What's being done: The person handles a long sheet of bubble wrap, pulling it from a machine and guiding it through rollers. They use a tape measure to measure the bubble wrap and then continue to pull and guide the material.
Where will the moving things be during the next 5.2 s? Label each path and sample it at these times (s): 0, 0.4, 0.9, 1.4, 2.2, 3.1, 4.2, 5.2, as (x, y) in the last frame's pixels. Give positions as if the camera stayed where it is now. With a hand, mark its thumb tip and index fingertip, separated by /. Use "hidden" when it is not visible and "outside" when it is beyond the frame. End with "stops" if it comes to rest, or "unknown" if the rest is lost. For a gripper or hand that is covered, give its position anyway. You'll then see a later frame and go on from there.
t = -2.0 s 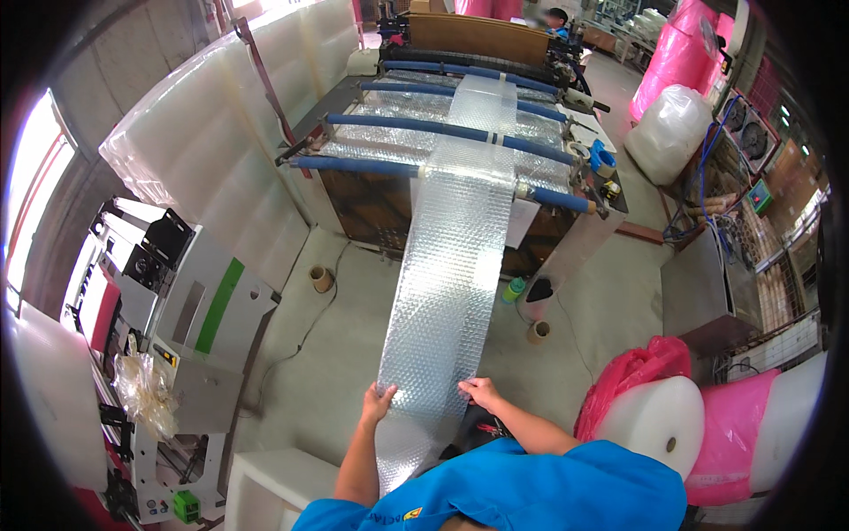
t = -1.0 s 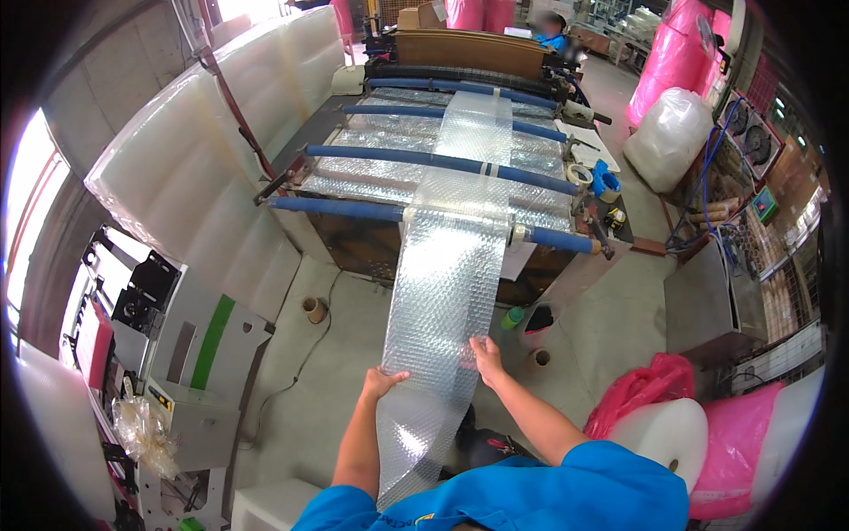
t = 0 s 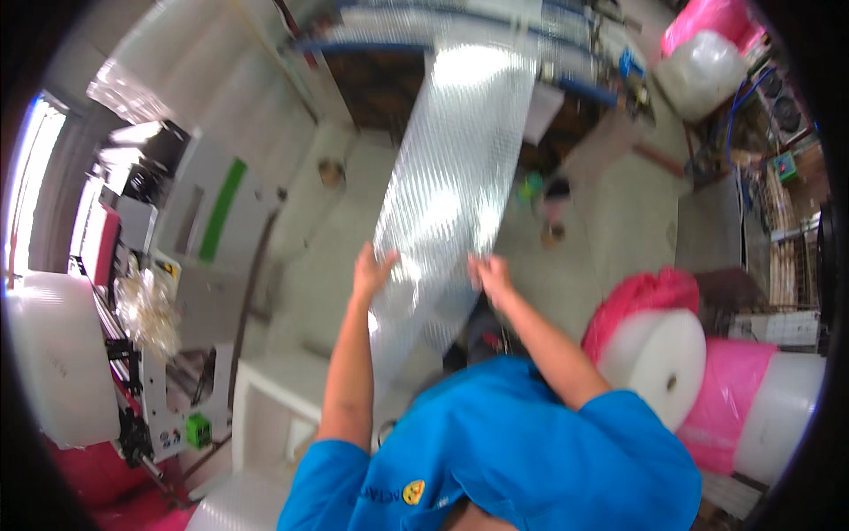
long clear bubble wrap sheet: (447, 192) (459, 164) (465, 142) (468, 124) (466, 133) (459, 161) (466, 140) (458, 155)
left hand: (396, 256)/(376, 245) (396, 260)/(379, 255) (401, 260)/(392, 267) (420, 187)/(410, 196) (413, 201)/(398, 202) (402, 266)/(389, 263) (419, 229)/(405, 238) (408, 256)/(394, 248)
right hand: (472, 259)/(473, 266) (470, 266)/(471, 273) (467, 272)/(467, 277) (488, 196)/(486, 200) (468, 244)/(466, 249) (472, 264)/(469, 266) (482, 222)/(480, 226) (478, 218)/(487, 189)

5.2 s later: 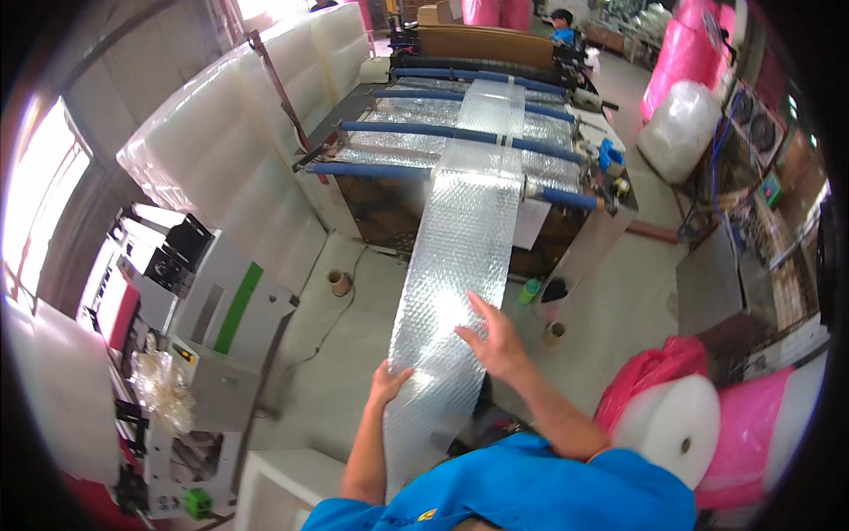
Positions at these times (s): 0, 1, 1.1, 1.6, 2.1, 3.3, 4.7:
long clear bubble wrap sheet: (454, 276) (453, 262) (461, 256) (481, 244) (467, 240) (446, 282) (462, 250)
left hand: (412, 370)/(399, 363) (412, 368)/(402, 362) (415, 368)/(404, 361) (427, 356)/(419, 349) (433, 293)/(426, 298) (386, 367)/(381, 371) (413, 331)/(406, 339)

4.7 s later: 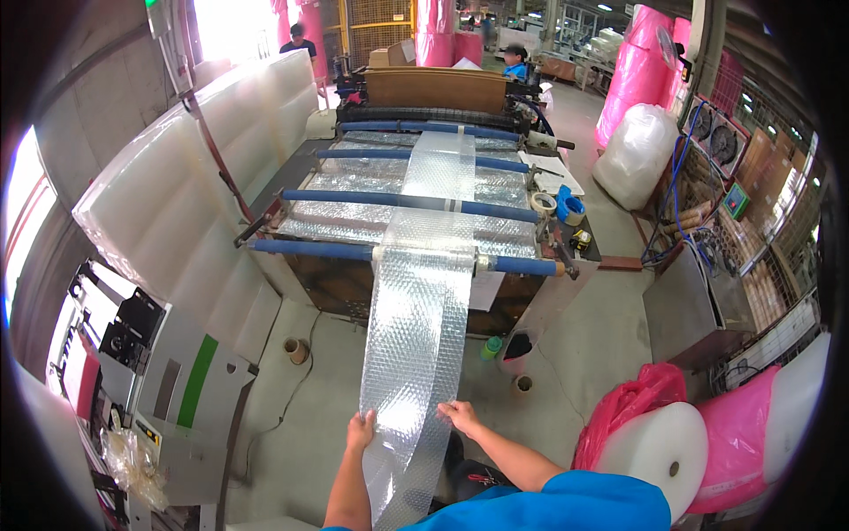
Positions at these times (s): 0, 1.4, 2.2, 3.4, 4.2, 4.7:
long clear bubble wrap sheet: (418, 325) (413, 351) (417, 341) (422, 316) (416, 342) (412, 352)
left hand: (373, 411)/(368, 418) (378, 438)/(359, 438) (374, 439)/(366, 443) (389, 406)/(374, 407) (364, 443)/(352, 442) (373, 449)/(359, 446)
right hand: (441, 406)/(440, 409) (435, 430)/(437, 432) (436, 431)/(439, 433) (449, 370)/(448, 369) (432, 441)/(434, 444) (432, 444)/(435, 447)

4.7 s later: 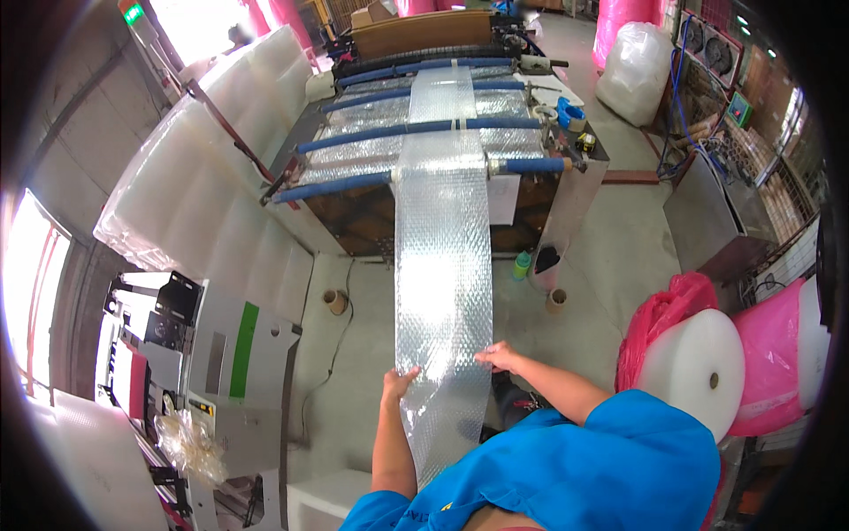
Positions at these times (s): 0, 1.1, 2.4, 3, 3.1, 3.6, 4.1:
long clear bubble wrap sheet: (443, 265) (457, 239) (441, 285) (443, 292) (446, 288) (438, 249) (444, 242)
left hand: (419, 368)/(405, 369) (443, 318)/(422, 330) (417, 380)/(400, 373) (415, 377)/(403, 376) (415, 378)/(402, 376) (414, 380)/(406, 374) (419, 314)/(409, 314)
right hand: (475, 355)/(479, 359) (491, 307)/(494, 311) (481, 353)/(482, 357) (481, 353)/(481, 358) (481, 353)/(482, 358) (475, 359)/(476, 367) (478, 289)/(476, 295)

